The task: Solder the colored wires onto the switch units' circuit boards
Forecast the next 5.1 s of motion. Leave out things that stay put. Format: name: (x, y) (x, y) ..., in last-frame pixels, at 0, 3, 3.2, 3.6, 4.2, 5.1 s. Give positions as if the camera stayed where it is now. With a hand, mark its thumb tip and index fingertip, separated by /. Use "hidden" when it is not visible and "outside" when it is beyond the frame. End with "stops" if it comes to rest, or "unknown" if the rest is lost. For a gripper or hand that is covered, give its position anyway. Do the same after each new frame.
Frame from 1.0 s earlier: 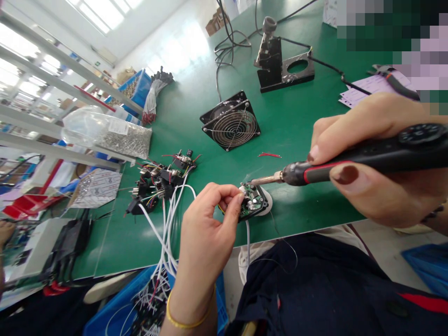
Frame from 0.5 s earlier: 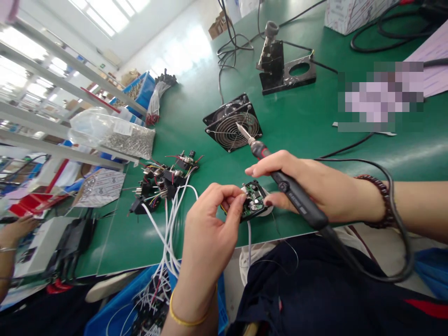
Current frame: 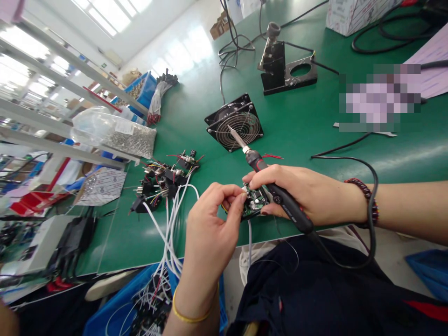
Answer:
black and red soldering iron: (274, 189) (368, 161) (358, 168) (350, 178) (343, 180) (366, 153)
thin silver solder wire: (298, 261) (275, 284) (277, 278) (276, 275) (277, 275) (286, 273)
left hand: (239, 194)/(245, 201) (229, 257)/(237, 263) (239, 236)/(249, 244) (240, 223)/(248, 228) (238, 222)/(246, 228) (236, 214)/(234, 206)
right hand: (262, 208)/(248, 194) (361, 151)/(333, 155) (347, 168)/(321, 171) (332, 182)/(305, 180) (322, 185)/(298, 185) (353, 154)/(325, 158)

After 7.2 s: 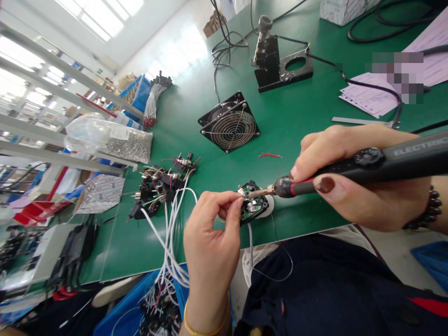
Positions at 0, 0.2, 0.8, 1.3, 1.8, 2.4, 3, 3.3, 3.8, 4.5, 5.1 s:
black and red soldering iron: (346, 172) (348, 171) (370, 151) (300, 175) (271, 193) (271, 194) (269, 194) (272, 192) hidden (386, 186) (382, 186)
left hand: (235, 200)/(243, 203) (235, 198)/(242, 202) (235, 200)/(243, 202) (236, 199)/(244, 202) (220, 202)/(219, 200) (231, 210)/(252, 206) (235, 206)/(246, 203) (240, 207)/(247, 204) stops

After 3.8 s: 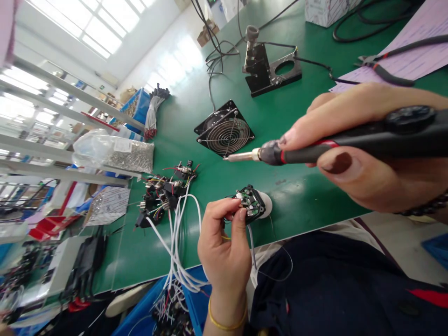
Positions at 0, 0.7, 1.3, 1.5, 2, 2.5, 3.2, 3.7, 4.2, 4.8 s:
black and red soldering iron: (357, 142) (356, 183) (353, 183) (352, 183) (349, 183) (352, 184) (366, 166) (367, 164) (365, 164) (327, 167)
right hand: (300, 153)/(299, 162) (303, 197)/(315, 214) (298, 198)/(313, 214) (301, 202)/(309, 213) (300, 200)/(306, 212) (298, 205)/(312, 216) (316, 177)/(340, 191) (318, 174)/(338, 186) (312, 168)/(321, 189) (280, 184)/(272, 185)

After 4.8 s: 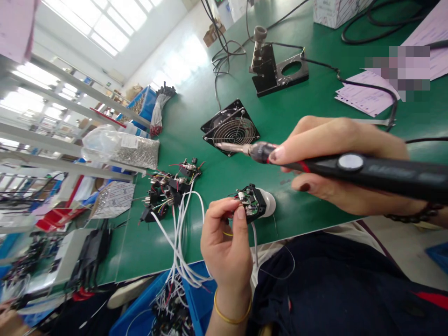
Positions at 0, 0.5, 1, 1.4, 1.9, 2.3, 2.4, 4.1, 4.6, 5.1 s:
black and red soldering iron: (336, 166) (269, 206) (270, 211) (290, 184) (344, 148) (331, 157) (330, 158) (346, 133) (353, 183) (340, 194)
switch unit with green circuit board and wires: (249, 203) (242, 210) (243, 215) (252, 201) (253, 200) (254, 200) (254, 200) (249, 203) stops
thin silver solder wire: (290, 273) (290, 273) (290, 273) (290, 273) (290, 273) (290, 273) (290, 273) (290, 273) (255, 232) (249, 225)
left hand: (239, 207)/(239, 203) (231, 217)/(227, 217) (230, 225)/(228, 226) (241, 207)/(245, 204) (244, 204)/(244, 199) (244, 204)/(244, 199) (244, 204)/(244, 198) (215, 281)/(224, 270) (235, 246)/(243, 251) (232, 237)/(238, 240)
right hand: (288, 182)/(281, 182) (255, 224)/(246, 211) (258, 228)/(247, 223) (268, 189)/(251, 185) (306, 151)/(313, 165) (298, 169)/(300, 178) (297, 168)/(300, 178) (350, 110)/(326, 129) (326, 189)/(311, 195) (312, 205)/(304, 211)

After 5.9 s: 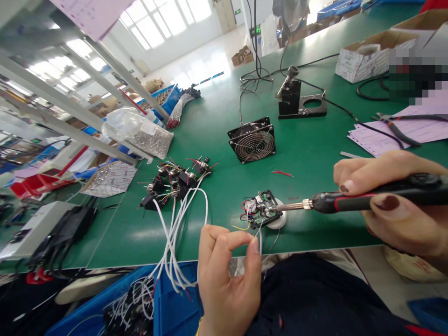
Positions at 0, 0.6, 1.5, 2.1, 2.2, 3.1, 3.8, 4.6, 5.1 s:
black and red soldering iron: (382, 197) (372, 185) (365, 186) (392, 171) (392, 172) (391, 170) (375, 180) (371, 181) (397, 165)
thin silver solder wire: (257, 233) (263, 225) (264, 221) (294, 288) stops
left hand: (247, 238)/(254, 246) (256, 226)/(262, 233) (256, 223)/(262, 229) (245, 244)/(256, 239) (243, 226)/(250, 218) (258, 209)/(262, 207) stops
right hand: (368, 195)/(347, 199) (348, 188)/(334, 193) (341, 191)/(330, 195) (376, 174)/(351, 173) (375, 175)/(349, 178) (355, 164)/(362, 185) (338, 181)/(344, 196) (337, 181)/(338, 198) (359, 157)/(354, 180)

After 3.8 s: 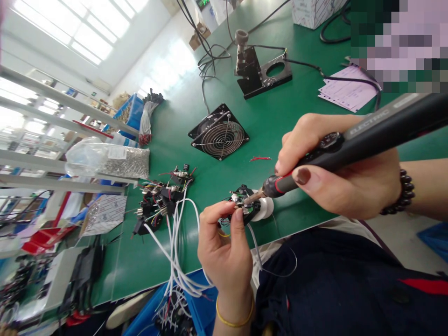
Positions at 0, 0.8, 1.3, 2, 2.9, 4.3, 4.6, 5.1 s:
black and red soldering iron: (326, 161) (322, 163) (340, 138) (292, 163) (258, 199) (281, 187) (273, 190) (266, 195)
left hand: (235, 209)/(235, 208) (235, 209)/(234, 207) (236, 209)/(235, 207) (236, 209)/(234, 208) (232, 225)/(231, 224) (236, 215)/(241, 216) (228, 223)/(233, 228) (231, 226)/(233, 231)
right hand: (286, 171)/(296, 188) (285, 172)/(293, 190) (295, 139)/(301, 167) (258, 173)/(236, 169) (247, 231)/(237, 213) (260, 197)/(251, 199) (258, 211)/(243, 197) (256, 215)/(237, 201)

